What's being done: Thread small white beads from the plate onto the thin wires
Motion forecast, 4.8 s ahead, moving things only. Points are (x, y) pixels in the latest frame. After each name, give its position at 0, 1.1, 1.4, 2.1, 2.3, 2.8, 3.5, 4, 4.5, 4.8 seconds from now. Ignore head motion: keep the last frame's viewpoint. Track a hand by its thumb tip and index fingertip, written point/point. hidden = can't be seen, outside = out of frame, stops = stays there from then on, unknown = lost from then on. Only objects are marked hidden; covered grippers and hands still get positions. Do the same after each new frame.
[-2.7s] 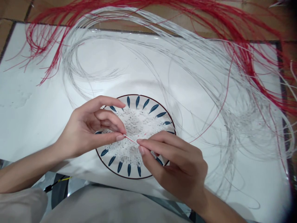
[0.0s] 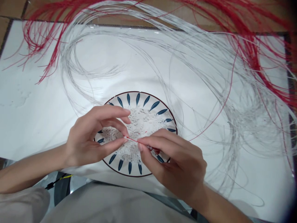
left hand: (126, 140)/(132, 115) (121, 131)/(134, 119) (121, 134)/(132, 113) (124, 139)/(128, 111) (124, 138)/(127, 111) (123, 138)/(129, 112) (123, 139)/(129, 112) (124, 139)/(132, 116) stops

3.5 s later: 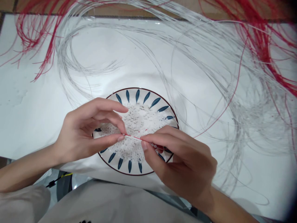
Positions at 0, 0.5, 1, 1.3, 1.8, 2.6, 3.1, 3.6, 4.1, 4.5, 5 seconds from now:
left hand: (122, 138)/(127, 109) (123, 138)/(130, 114) (122, 137)/(130, 115) (122, 138)/(131, 116) (120, 131)/(138, 121) (119, 134)/(133, 111) (120, 136)/(128, 109) (120, 136)/(129, 111) (120, 141)/(130, 113) (121, 143)/(133, 120) (120, 128)/(131, 122)
right hand: (147, 140)/(141, 144) (146, 141)/(140, 143) (143, 142)/(137, 143) (141, 144)/(137, 145) (142, 142)/(138, 143) (145, 142)/(139, 142) (146, 143)/(140, 144) (145, 142)/(139, 145) (144, 142)/(138, 145) (142, 144)/(136, 146) (147, 140)/(141, 144)

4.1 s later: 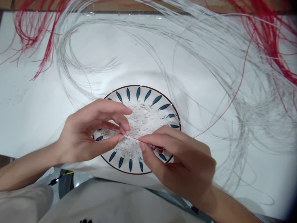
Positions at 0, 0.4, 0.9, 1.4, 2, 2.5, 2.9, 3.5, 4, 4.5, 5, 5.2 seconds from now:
thin red wire with white beads: (134, 138) (132, 140) (137, 137) (137, 137) (139, 143) (139, 141) (138, 141) (137, 140) (135, 139) (134, 140) (134, 146) (130, 148)
left hand: (120, 140)/(131, 111) (122, 142)/(133, 118) (121, 127)/(131, 120) (121, 129)/(125, 131) (121, 136)/(125, 133) (122, 137)/(126, 134) (122, 136)/(126, 134) (123, 136)/(128, 137) (127, 139)/(137, 141) (127, 140)/(139, 137) (126, 142)/(133, 133) (126, 144)/(135, 133)
right hand: (145, 141)/(139, 144) (143, 143)/(137, 145) (148, 139)/(142, 143) (147, 140)/(141, 144) (151, 145)/(144, 149) (150, 143)/(144, 148) (149, 143)/(143, 147) (149, 143)/(142, 147) (144, 140)/(138, 144) (143, 141)/(135, 143) (135, 146)/(129, 138) (132, 149)/(127, 145)

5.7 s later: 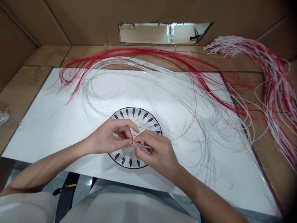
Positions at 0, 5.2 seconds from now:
thin red wire with white beads: (135, 142) (148, 127)
right hand: (137, 142)/(134, 145) (156, 132)/(152, 134)

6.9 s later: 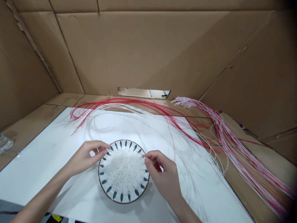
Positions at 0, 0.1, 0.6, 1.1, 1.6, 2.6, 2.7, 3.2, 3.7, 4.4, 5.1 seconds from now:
thin red wire with white beads: (143, 155) (144, 154) (143, 153) (140, 154) (130, 157) (127, 162) stops
left hand: (108, 150)/(111, 151) (106, 153)/(110, 154) (73, 128)/(77, 126) (114, 155)/(119, 154) (117, 157)/(118, 162) (121, 160)/(120, 158) (121, 160)/(120, 159) (121, 161)/(120, 160) (122, 164)/(122, 161) (118, 163)/(128, 155) (119, 163)/(128, 156)
right hand: (147, 157)/(146, 161) (147, 157)/(146, 161) (147, 155)/(147, 159) (144, 156)/(143, 159) (137, 160)/(134, 162) (133, 163)/(131, 165) (133, 163)/(131, 165) (132, 163)/(130, 165) (132, 164)/(130, 166) stops

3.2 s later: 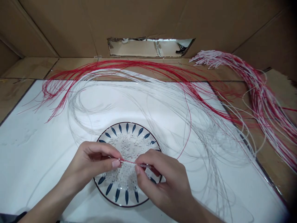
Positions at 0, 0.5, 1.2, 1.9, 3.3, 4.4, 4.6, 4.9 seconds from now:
left hand: (121, 161)/(119, 158) (122, 165)/(122, 161) (117, 157)/(130, 146) (118, 155)/(130, 147) (120, 158)/(116, 141) (121, 162)/(119, 143) (122, 166)/(122, 145) (118, 160)/(126, 147)

